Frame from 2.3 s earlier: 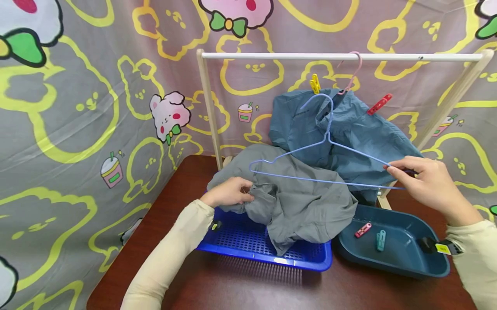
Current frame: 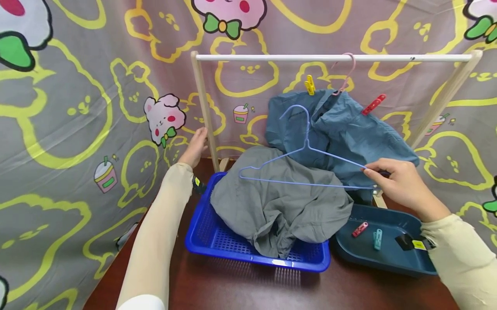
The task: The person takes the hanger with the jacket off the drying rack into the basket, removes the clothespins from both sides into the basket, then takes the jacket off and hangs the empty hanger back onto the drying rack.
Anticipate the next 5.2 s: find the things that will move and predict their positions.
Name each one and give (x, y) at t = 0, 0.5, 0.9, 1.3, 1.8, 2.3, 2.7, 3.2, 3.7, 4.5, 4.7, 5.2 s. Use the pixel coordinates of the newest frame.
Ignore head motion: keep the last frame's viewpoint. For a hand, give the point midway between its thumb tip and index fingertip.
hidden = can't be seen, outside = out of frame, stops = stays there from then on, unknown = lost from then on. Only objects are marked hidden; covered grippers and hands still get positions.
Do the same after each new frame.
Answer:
blue wire hanger: (306, 160) (304, 157) (302, 150) (297, 133) (286, 113) (285, 106) (281, 105) (271, 110) (263, 109) (258, 108) (255, 109) (252, 109)
right hand: (364, 172) (362, 169) (360, 163) (352, 146) (339, 127) (335, 117) (330, 115) (317, 121) (307, 122) (298, 128) (296, 131) (299, 140)

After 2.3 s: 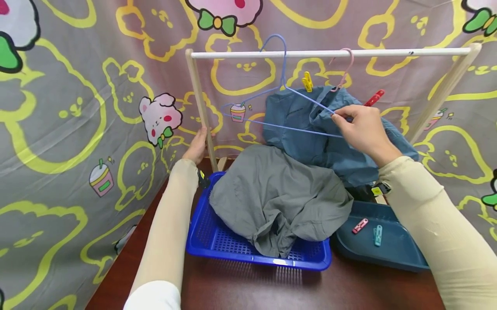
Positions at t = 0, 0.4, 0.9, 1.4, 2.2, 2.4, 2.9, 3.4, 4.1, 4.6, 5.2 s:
blue wire hanger: (283, 103) (279, 102) (268, 108) (260, 107) (256, 106) (252, 107) stops
left hand: (206, 127) (206, 127) (207, 126) (206, 127) (206, 127) (206, 127) (206, 126) (208, 143) (241, 165) (246, 172) (236, 169)
right hand: (334, 114) (329, 112) (316, 118) (305, 120) (296, 126) (294, 129) (297, 138) (313, 153) (322, 192) (316, 193) (318, 194)

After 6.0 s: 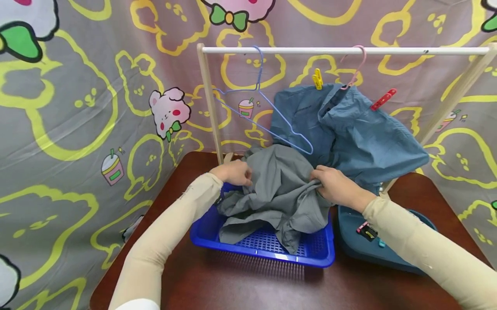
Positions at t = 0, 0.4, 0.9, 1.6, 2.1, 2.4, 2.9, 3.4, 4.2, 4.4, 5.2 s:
grey jacket: (276, 195) (274, 197) (272, 197) (272, 196) (272, 201) (271, 201) (270, 202) (270, 201) (269, 201) stops
left hand: (250, 185) (255, 164) (249, 164) (253, 179) (259, 211) (252, 174) (260, 165) (254, 160) (256, 203) (254, 200) (250, 177)
right hand: (315, 186) (305, 211) (308, 224) (305, 224) (303, 187) (308, 173) (295, 168) (307, 171) (309, 178) (308, 173) (293, 202)

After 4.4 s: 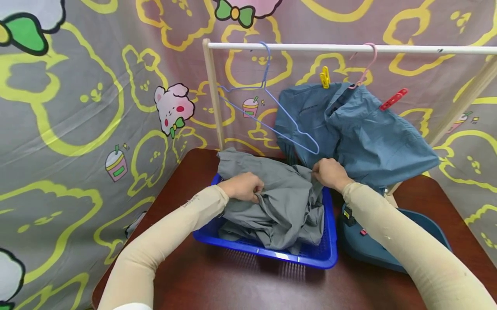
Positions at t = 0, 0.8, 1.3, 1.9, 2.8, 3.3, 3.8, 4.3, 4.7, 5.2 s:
grey jacket: (273, 201) (271, 205) (267, 205) (268, 207) (271, 210) (272, 209) (272, 212) (273, 215) stops
left hand: (257, 200) (253, 176) (239, 165) (246, 177) (248, 168) (238, 164) (243, 193) (262, 199) (268, 203) (269, 202)
right hand: (312, 174) (297, 203) (298, 233) (300, 245) (308, 178) (317, 180) (313, 183) (294, 219) (286, 221) (284, 213)

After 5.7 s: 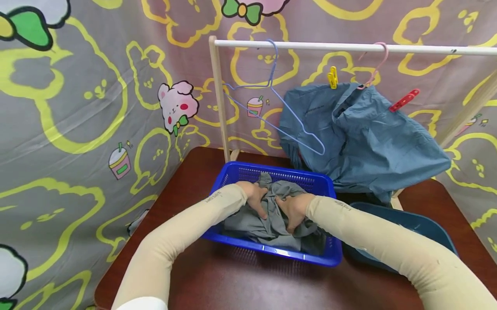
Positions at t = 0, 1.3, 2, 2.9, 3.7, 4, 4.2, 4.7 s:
pink hanger: (368, 83) (368, 83) (368, 83) (369, 81) (368, 82) (368, 78) (375, 75) (385, 71)
yellow clothespin: (332, 77) (332, 77) (332, 77) (332, 77) (332, 79) (331, 76) (336, 72) (346, 67)
red clothespin: (405, 100) (405, 100) (405, 100) (405, 100) (405, 98) (408, 93) (417, 90) (429, 86)
left hand: (267, 203) (272, 181) (220, 118) (223, 120) stops
right hand: (280, 216) (293, 210) (389, 160) (421, 129) (427, 137) (430, 132) (438, 131) (447, 129)

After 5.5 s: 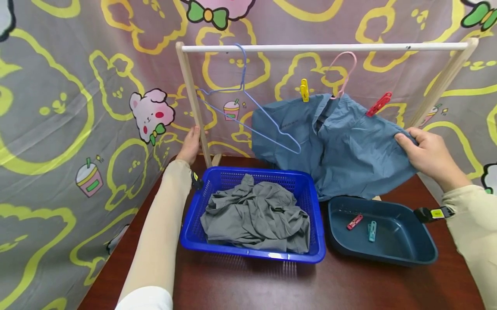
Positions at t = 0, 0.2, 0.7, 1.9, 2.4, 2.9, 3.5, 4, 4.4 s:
blue jacket: (332, 145) (332, 152) (330, 163) (332, 177) (326, 177) (317, 176) (315, 174) (314, 171) (312, 170)
pink hanger: (341, 93) (340, 101) (340, 119) (336, 150) (319, 154) (303, 151) (299, 145) (299, 139) (296, 135)
yellow clothespin: (304, 90) (305, 99) (305, 118) (300, 158) (284, 162) (268, 160) (266, 154) (268, 146) (266, 143)
red clothespin: (379, 104) (378, 112) (377, 129) (376, 160) (362, 161) (344, 158) (339, 152) (338, 144) (335, 141)
left hand: (199, 127) (199, 127) (199, 127) (199, 129) (217, 154) (256, 163) (256, 166) (257, 160) (255, 160)
right hand: (399, 139) (399, 146) (399, 160) (399, 180) (386, 175) (369, 170) (362, 166) (359, 153) (342, 137)

